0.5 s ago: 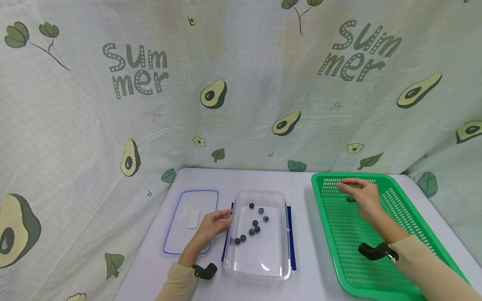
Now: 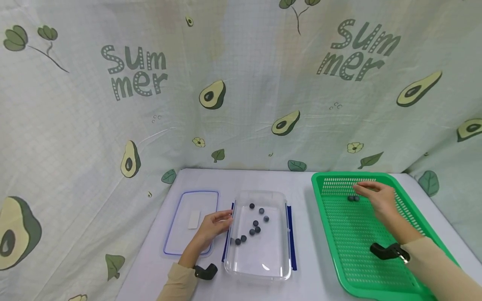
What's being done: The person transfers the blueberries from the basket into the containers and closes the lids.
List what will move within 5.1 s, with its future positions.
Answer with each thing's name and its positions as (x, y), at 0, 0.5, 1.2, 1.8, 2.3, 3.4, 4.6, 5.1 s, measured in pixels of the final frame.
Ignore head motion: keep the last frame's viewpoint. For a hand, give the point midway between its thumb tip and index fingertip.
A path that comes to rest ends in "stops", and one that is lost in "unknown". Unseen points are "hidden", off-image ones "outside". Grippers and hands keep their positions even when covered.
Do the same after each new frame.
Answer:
dark blueberry: (357, 198) (357, 198) (357, 198) (357, 198) (355, 189) (321, 183) (272, 199) (270, 252)
right hand: (359, 186) (367, 191) (364, 198) (365, 198) (362, 191) (325, 183) (277, 201) (274, 205)

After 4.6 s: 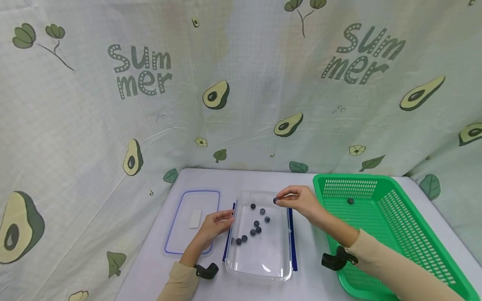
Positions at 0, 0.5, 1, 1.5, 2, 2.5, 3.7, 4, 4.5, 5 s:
dark blueberry: (276, 200) (272, 251) stops
right hand: (279, 202) (276, 206) (287, 199) (313, 187) (336, 182) (350, 187) (356, 197) (356, 199) (353, 202) (354, 195)

